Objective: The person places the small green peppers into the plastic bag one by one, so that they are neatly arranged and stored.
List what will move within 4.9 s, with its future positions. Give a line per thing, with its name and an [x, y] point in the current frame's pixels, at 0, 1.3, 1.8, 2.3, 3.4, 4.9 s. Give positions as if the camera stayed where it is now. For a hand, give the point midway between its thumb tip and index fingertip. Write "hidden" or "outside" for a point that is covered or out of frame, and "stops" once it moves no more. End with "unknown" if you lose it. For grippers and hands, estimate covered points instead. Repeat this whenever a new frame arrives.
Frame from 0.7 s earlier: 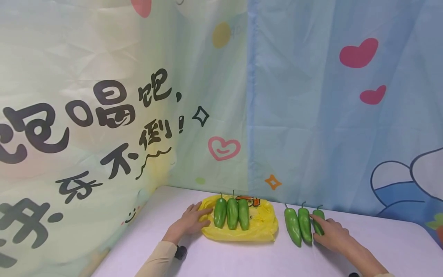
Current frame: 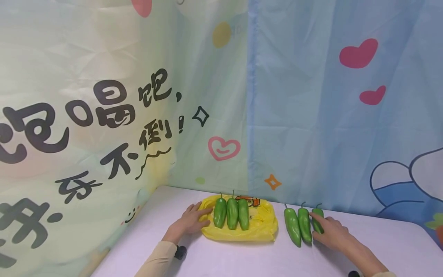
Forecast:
small green pepper: [318, 221] [313, 213] [308, 212] [302, 209] [290, 208] [271, 207]
right hand: [315, 221] [309, 213] [304, 212] [298, 210] [287, 210] [268, 208]

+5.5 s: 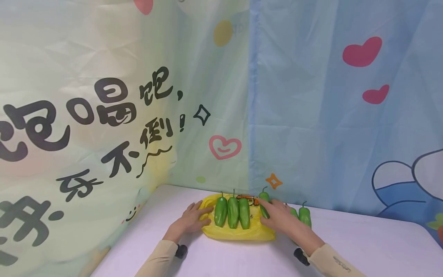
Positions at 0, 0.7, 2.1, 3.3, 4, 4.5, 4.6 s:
small green pepper: [265, 205] [257, 205] [254, 211] stops
right hand: [263, 207] [255, 205] [253, 208] [252, 207] [260, 207] [267, 209] [269, 208]

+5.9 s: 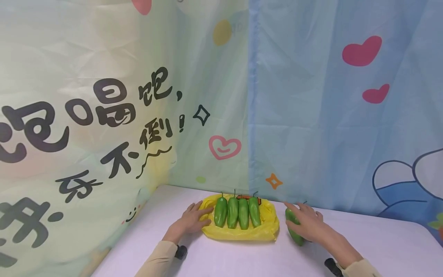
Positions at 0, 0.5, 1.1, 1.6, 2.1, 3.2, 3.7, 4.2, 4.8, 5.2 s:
small green pepper: [306, 223] [306, 223] [306, 223] [306, 222] [306, 221] [306, 216] [305, 214] [300, 212] [294, 211] [289, 209]
right hand: [288, 211] [297, 214] [302, 219] [302, 222] [302, 222] [302, 217] [300, 214] [296, 212] [291, 211] [286, 211]

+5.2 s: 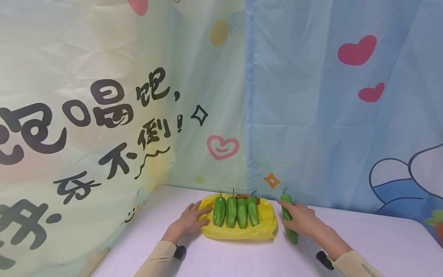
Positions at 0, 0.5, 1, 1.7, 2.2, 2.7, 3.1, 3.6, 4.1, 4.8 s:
small green pepper: [287, 208] [281, 208] [276, 207] [268, 206] [263, 205] [257, 205] [252, 205] [245, 204] [242, 204] [237, 204]
right hand: [284, 209] [278, 209] [272, 209] [265, 207] [260, 207] [255, 206] [250, 205] [244, 204] [240, 205] [235, 205]

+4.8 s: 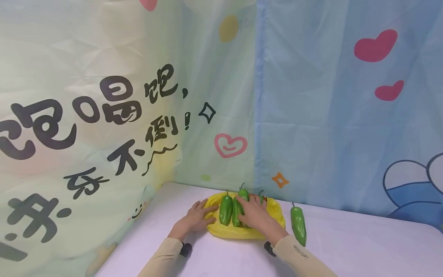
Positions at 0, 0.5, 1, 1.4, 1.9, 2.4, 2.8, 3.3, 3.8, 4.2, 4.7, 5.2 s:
right hand: [242, 204] [241, 204] [242, 202] [243, 202] [249, 203] [255, 204] [261, 206] [273, 207] [286, 211] [292, 214] [293, 220] [294, 219]

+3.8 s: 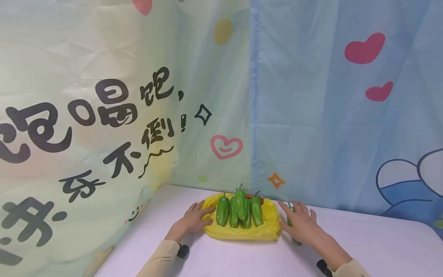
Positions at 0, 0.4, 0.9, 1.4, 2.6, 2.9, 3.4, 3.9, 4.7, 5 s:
small green pepper: [294, 225] [294, 225] [294, 225] [293, 223] [294, 216] [294, 214] [294, 212] [294, 211] [291, 209] [289, 208]
right hand: [282, 210] [288, 214] [289, 219] [290, 219] [291, 213] [291, 211] [290, 210] [290, 209] [288, 208] [286, 207]

